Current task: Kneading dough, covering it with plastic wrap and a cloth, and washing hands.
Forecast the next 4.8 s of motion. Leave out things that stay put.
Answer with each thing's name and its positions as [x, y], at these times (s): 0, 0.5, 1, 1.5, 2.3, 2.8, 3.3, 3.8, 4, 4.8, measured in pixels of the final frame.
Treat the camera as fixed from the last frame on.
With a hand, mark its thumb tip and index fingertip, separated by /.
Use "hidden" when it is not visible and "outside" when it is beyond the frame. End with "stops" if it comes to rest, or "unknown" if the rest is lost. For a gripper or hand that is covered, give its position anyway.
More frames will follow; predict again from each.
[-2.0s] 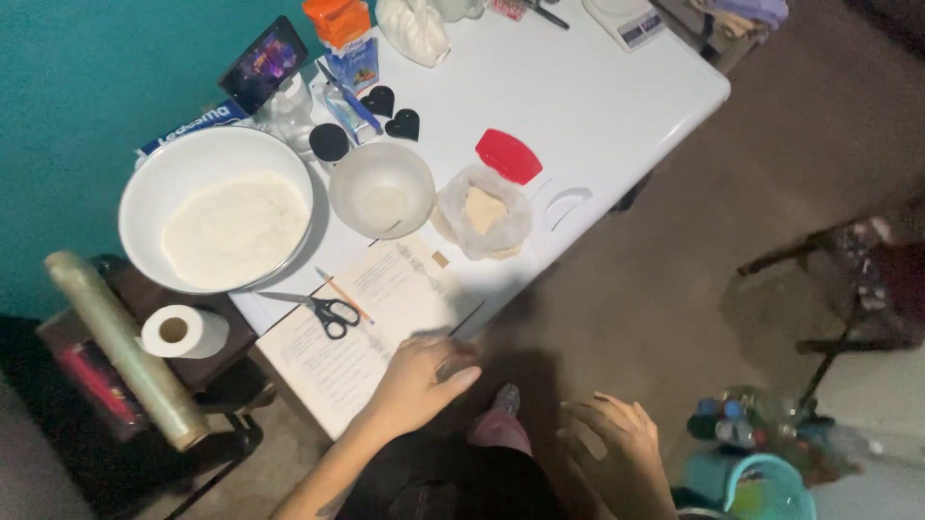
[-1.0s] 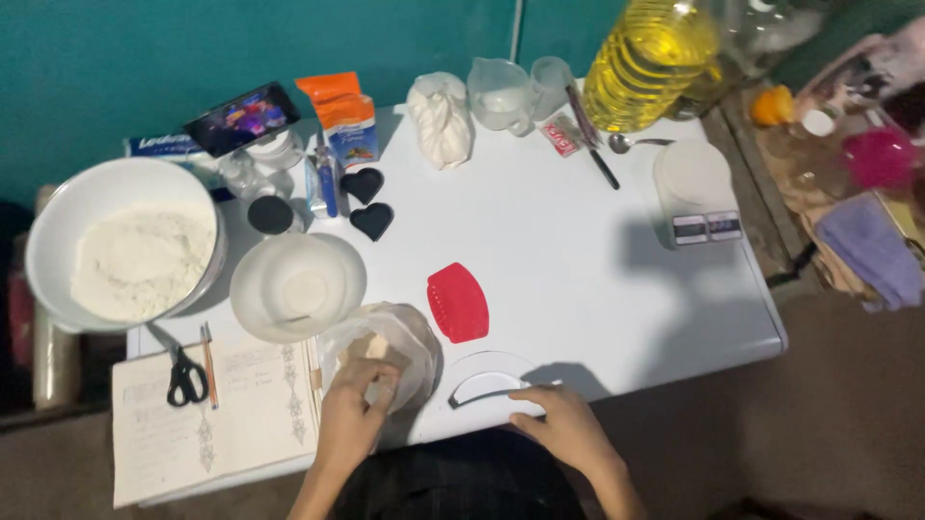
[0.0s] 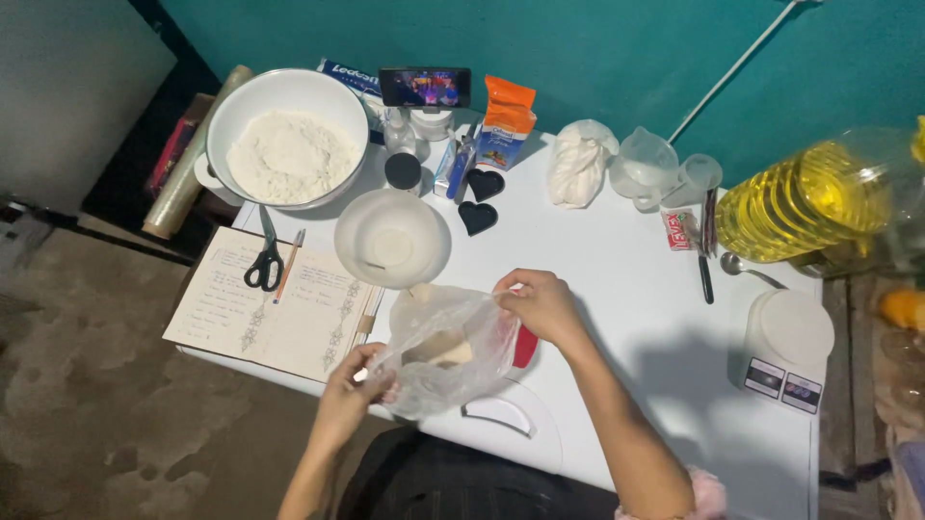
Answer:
clear plastic bag of beige powder: [444, 347] [429, 345] [442, 350] [413, 330] [417, 347] [404, 348] [416, 357] [407, 351] stops
left hand: [389, 379]/[389, 350] [375, 374]/[336, 298] [450, 381]/[443, 358] [392, 346]/[398, 331] [402, 382]/[396, 359] [399, 361]/[397, 371] [436, 392]/[414, 334] [434, 375]/[416, 356] [421, 365]/[411, 350] [399, 362]/[409, 346]
right hand: [500, 298]/[498, 295] [515, 332]/[511, 337] [479, 356]/[471, 336] [460, 335]/[448, 337] [446, 307]/[442, 307] [419, 362]/[411, 342] [429, 376]/[419, 354] [423, 344]/[444, 331] [429, 362]/[426, 345] [413, 365]/[410, 342]

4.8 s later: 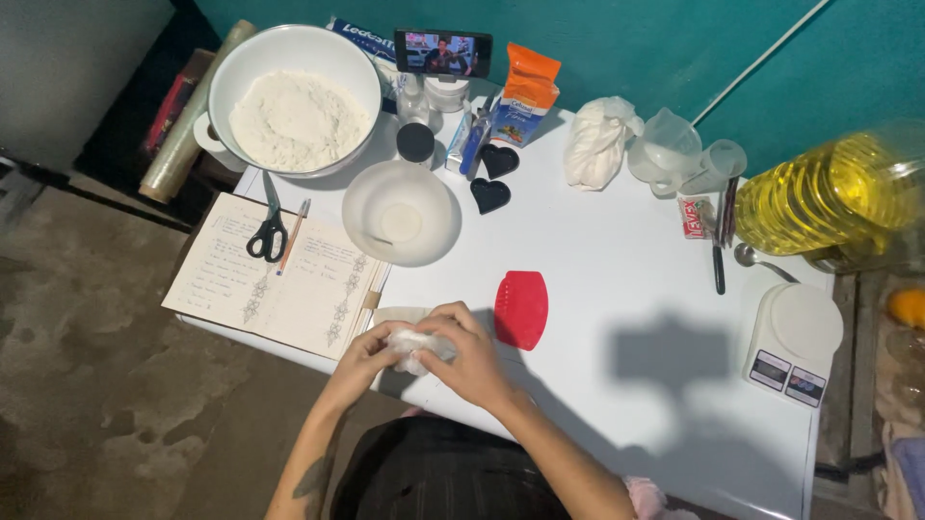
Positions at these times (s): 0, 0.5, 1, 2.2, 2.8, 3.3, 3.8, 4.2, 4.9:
clear plastic bag of beige powder: [412, 338] [419, 338] [429, 330] [425, 329] [421, 333] [412, 332] [459, 296] [578, 174] [574, 139]
left hand: [404, 349]/[415, 333] [399, 331]/[407, 334] [417, 343]/[414, 335] [399, 325]/[406, 330] [386, 342]/[387, 343] [387, 333]/[387, 333] [378, 303]/[382, 292] [370, 290]/[379, 286] [365, 279]/[376, 278]
right hand: [419, 355]/[417, 332] [433, 368]/[428, 367] [449, 335]/[442, 330] [425, 353]/[430, 328] [454, 348]/[460, 343] [424, 361]/[427, 323] [478, 291]/[481, 268] [596, 154]/[599, 149] [592, 122]/[603, 122]

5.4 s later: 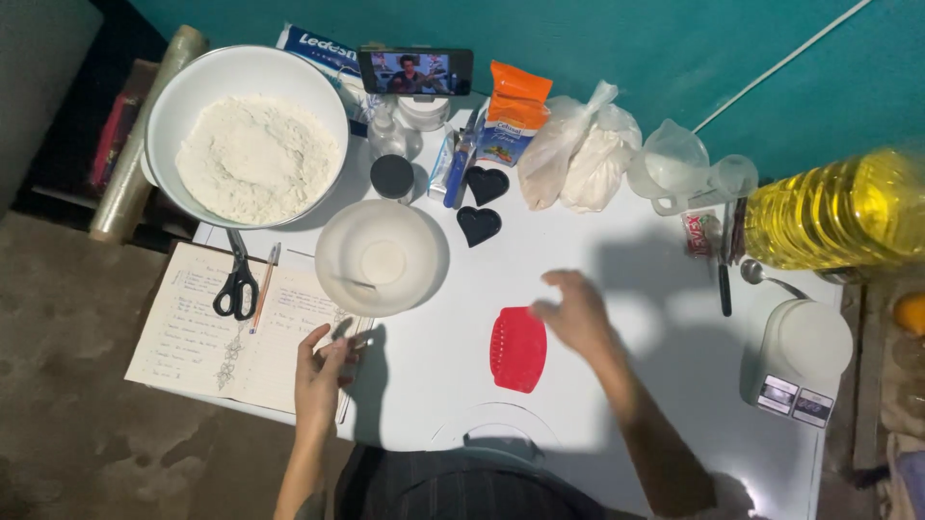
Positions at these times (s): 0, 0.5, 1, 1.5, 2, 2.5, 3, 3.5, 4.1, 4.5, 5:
red dough scraper: [517, 348] [526, 372] [541, 378] [453, 292] [414, 281] stops
translucent plastic bowl: [380, 259] [384, 262] [370, 255] [356, 261] [356, 261] [356, 261] [356, 261] [356, 261] [356, 261] [356, 261] hidden
large white bowl of flour: [247, 137] [247, 137] [247, 137] [247, 137] [247, 141] [249, 145] [183, 149] [235, 149] [249, 166] [361, 289] hidden
left hand: [342, 342]/[331, 329] [366, 310]/[345, 293] [351, 306]/[335, 292] [263, 276]/[243, 272] [242, 224]/[246, 221] [254, 219]/[266, 210] [196, 228]/[205, 202] [230, 227]/[240, 215] [203, 240]/[203, 246] [443, 363]/[427, 324] outside
right hand: [535, 311]/[544, 276] [521, 364]/[510, 324] [533, 357]/[535, 338] [468, 312]/[474, 303] [451, 335]/[457, 308] [493, 389]/[492, 379] [521, 431]/[518, 418] [523, 447]/[520, 434] [546, 479]/[543, 464] outside outside

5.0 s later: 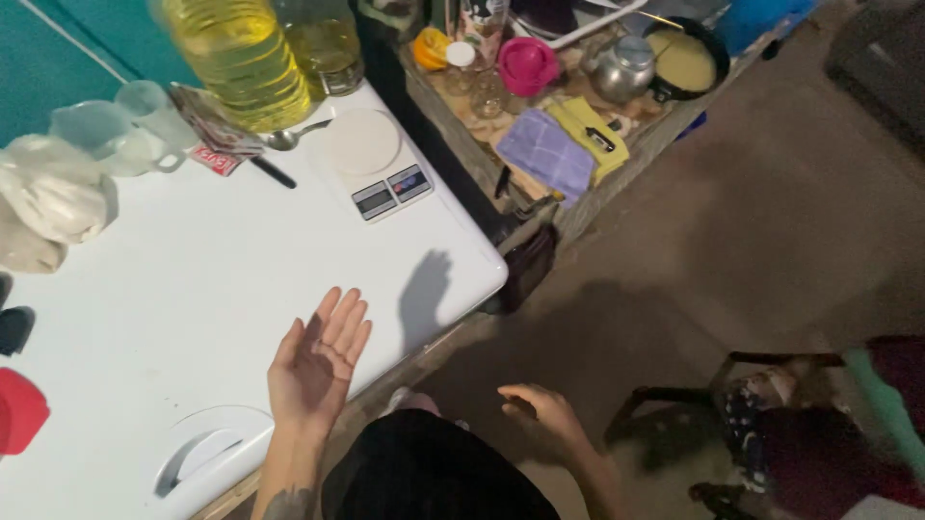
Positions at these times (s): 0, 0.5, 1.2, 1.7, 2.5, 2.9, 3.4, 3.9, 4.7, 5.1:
left hand: [301, 317]/[336, 293] [537, 163]/[576, 159] [655, 5]/[675, 10] outside outside/[558, 0] outside outside outside outside outside
right hand: [508, 405]/[503, 389] [665, 328]/[661, 318] [773, 150]/[764, 146] outside outside outside outside outside outside outside

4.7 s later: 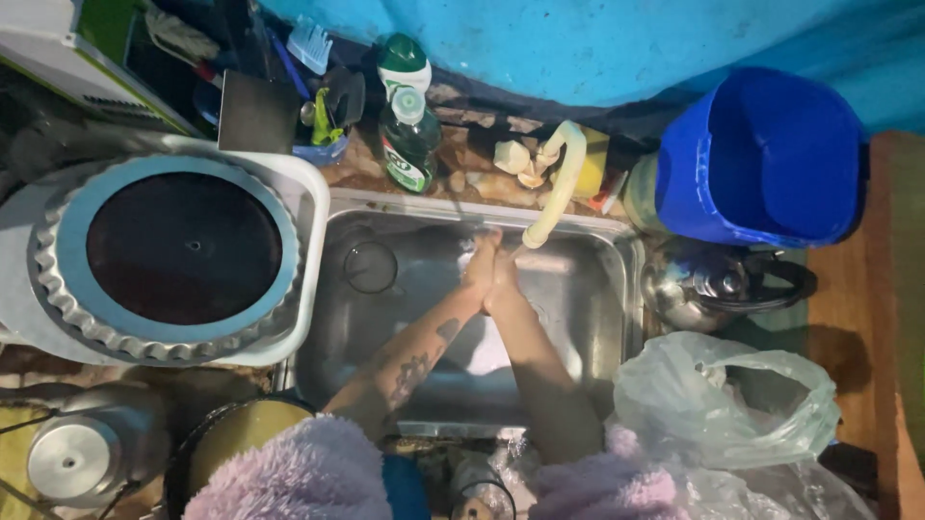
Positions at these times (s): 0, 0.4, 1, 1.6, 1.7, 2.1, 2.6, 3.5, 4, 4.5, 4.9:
left hand: [494, 233]/[502, 243] [487, 236]/[496, 238] [453, 275]/[450, 266] [445, 282]/[454, 282] [439, 276]/[460, 274] [471, 300]/[483, 303] [470, 310]/[467, 319] [488, 297]/[482, 301] [488, 296]/[482, 289] [468, 299]/[469, 301] [452, 327]/[463, 315]
right hand: [498, 234]/[480, 239] [481, 240]/[486, 244] [448, 241]/[420, 261] [459, 272]/[449, 274] [466, 270]/[457, 269] [479, 261]/[468, 263] [484, 266]/[489, 262] [475, 299]/[475, 309] [473, 301]/[476, 303] [458, 300]/[453, 300] [467, 297]/[449, 297]

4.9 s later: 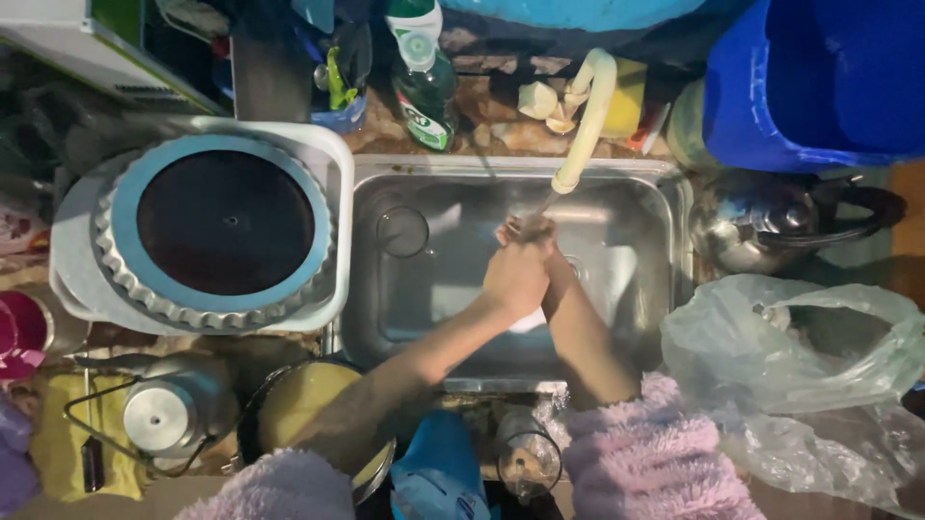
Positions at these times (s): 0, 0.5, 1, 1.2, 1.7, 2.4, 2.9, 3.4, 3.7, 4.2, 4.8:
small orange brush: [646, 130] [646, 130] [646, 130] [646, 130] [646, 130] [646, 130] [646, 130] [646, 130] [587, 159] [561, 175] [370, 215]
left hand: [537, 259]/[544, 243] [531, 238]/[534, 235] [526, 230]/[524, 228] [528, 220]/[523, 223] [526, 196]/[524, 216] [545, 211]/[550, 208] [529, 189]/[542, 196] [517, 207]/[521, 214] [532, 215]/[531, 219] [491, 190]/[494, 215] [495, 199]/[510, 197]
right hand: [536, 218]/[517, 222] [531, 209]/[516, 210] [523, 211]/[516, 217] [522, 209]/[518, 215] [513, 210]/[521, 210] [511, 229]/[515, 225] [523, 199]/[519, 212] [516, 216]/[513, 234] [584, 182]/[588, 165] [582, 177]/[609, 173] [485, 219]/[491, 194]

